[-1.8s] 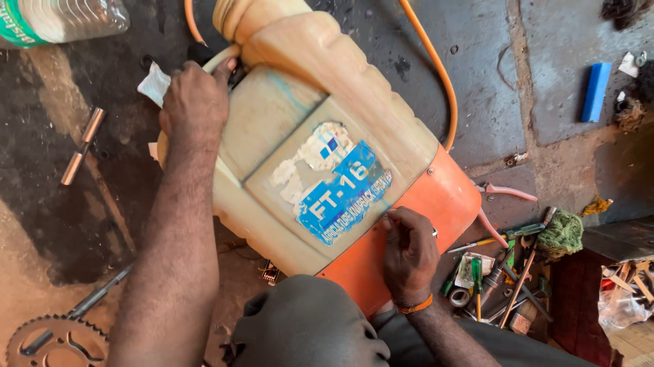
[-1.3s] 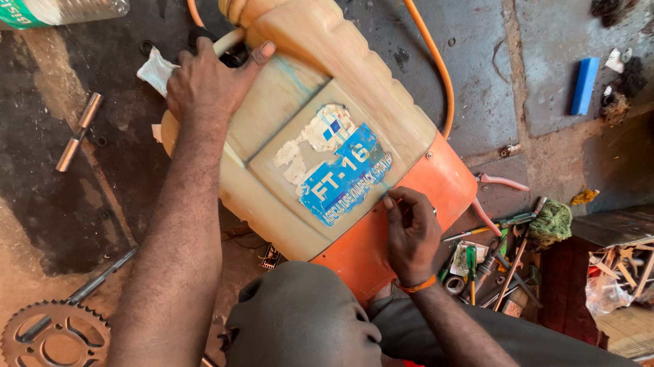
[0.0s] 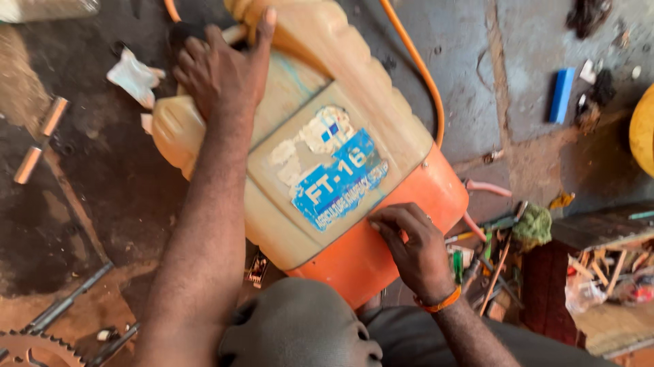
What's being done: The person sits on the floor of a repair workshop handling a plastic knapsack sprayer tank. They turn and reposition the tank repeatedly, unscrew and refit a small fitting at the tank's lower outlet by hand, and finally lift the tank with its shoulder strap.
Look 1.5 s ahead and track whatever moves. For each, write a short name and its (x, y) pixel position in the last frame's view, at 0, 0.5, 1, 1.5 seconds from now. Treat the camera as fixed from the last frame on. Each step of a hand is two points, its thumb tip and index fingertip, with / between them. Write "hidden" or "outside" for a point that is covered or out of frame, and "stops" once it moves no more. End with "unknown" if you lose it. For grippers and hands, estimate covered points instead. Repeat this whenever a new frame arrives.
left hand: (267, 22)/(213, 29) (279, 32)/(211, 36) (278, 33)/(210, 32) (271, 29)/(212, 37)
right hand: (378, 228)/(376, 220) (378, 228)/(378, 220) (378, 232)/(379, 222) (420, 209)/(428, 207)

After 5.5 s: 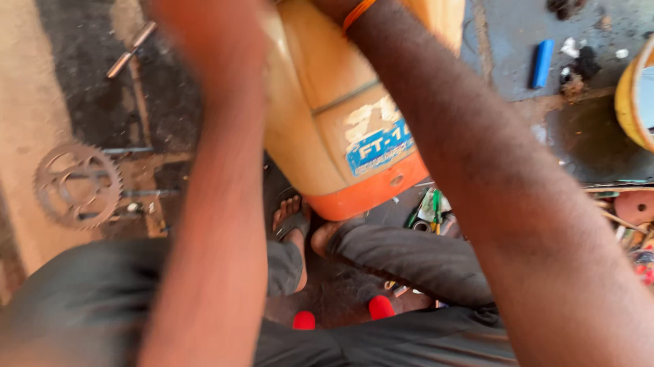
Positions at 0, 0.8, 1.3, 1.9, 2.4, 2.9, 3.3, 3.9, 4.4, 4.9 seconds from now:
beige knapsack sprayer tank with orange base: hidden (335, 96) (303, 80) (307, 80) (304, 81) (306, 89) (305, 90) (309, 93) (307, 92) (312, 87)

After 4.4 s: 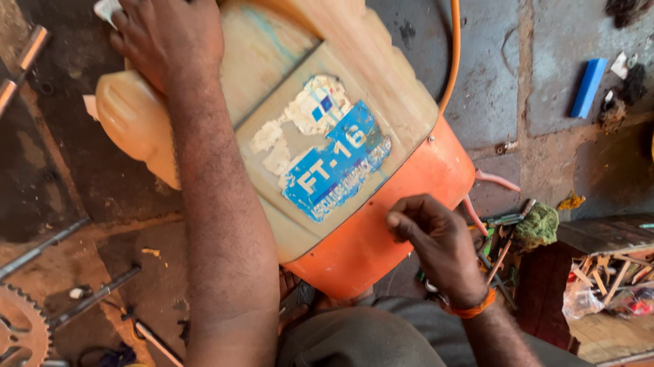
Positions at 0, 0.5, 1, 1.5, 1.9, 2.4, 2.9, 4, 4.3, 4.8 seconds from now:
beige knapsack sprayer tank with orange base: (298, 124) (304, 115) (311, 125) (313, 133) (306, 113) (310, 124) (314, 117) (308, 134) (307, 136) (320, 131)
left hand: outside outside outside outside outside outside/(178, 14) outside/(176, 12) (206, 5)/(177, 50) (207, 3)/(177, 52) outside/(182, 43)
right hand: (394, 217)/(394, 213) (392, 183)/(394, 181) (373, 186)/(373, 168) (389, 197)/(375, 168) (417, 97)/(416, 97) (416, 144)/(407, 140) (406, 177)/(399, 165) (402, 188)/(392, 182) (398, 192)/(391, 186) (419, 181)/(414, 174)

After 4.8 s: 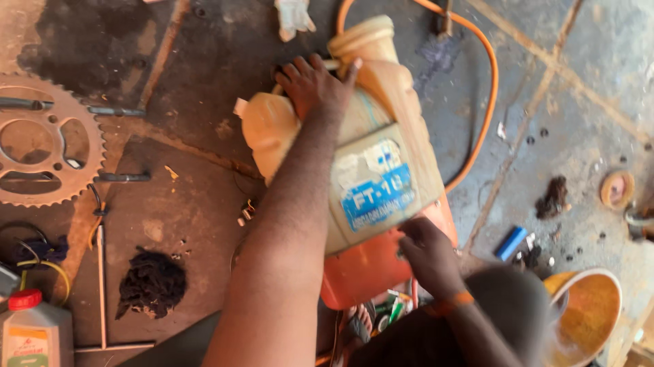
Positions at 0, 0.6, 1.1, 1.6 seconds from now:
beige knapsack sprayer tank with orange base: (356, 171) (355, 173) (404, 202) (409, 218)
left hand: (358, 61)/(308, 61) (365, 65)/(317, 48) (457, 149)/(457, 62) (446, 139)/(429, 87)
right hand: (405, 240)/(402, 235) (388, 262)/(396, 259) (394, 285)/(375, 280) (403, 298)/(379, 281)

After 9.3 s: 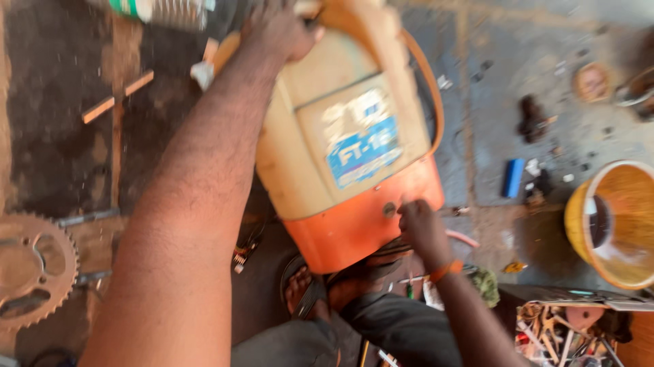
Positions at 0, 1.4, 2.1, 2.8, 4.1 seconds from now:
beige knapsack sprayer tank with orange base: (349, 133) (398, 172) (405, 182) (405, 182) (415, 213)
small metal screw: hidden hidden hidden outside (356, 272)
left hand: (325, 28)/outside (204, 301)/(188, 282) (195, 297)/(191, 292) outside (381, 108)/(337, 117)
right hand: (398, 209)/(401, 209) (359, 270)/(415, 228) (414, 299)/(500, 253) outside (356, 277)/(359, 273)

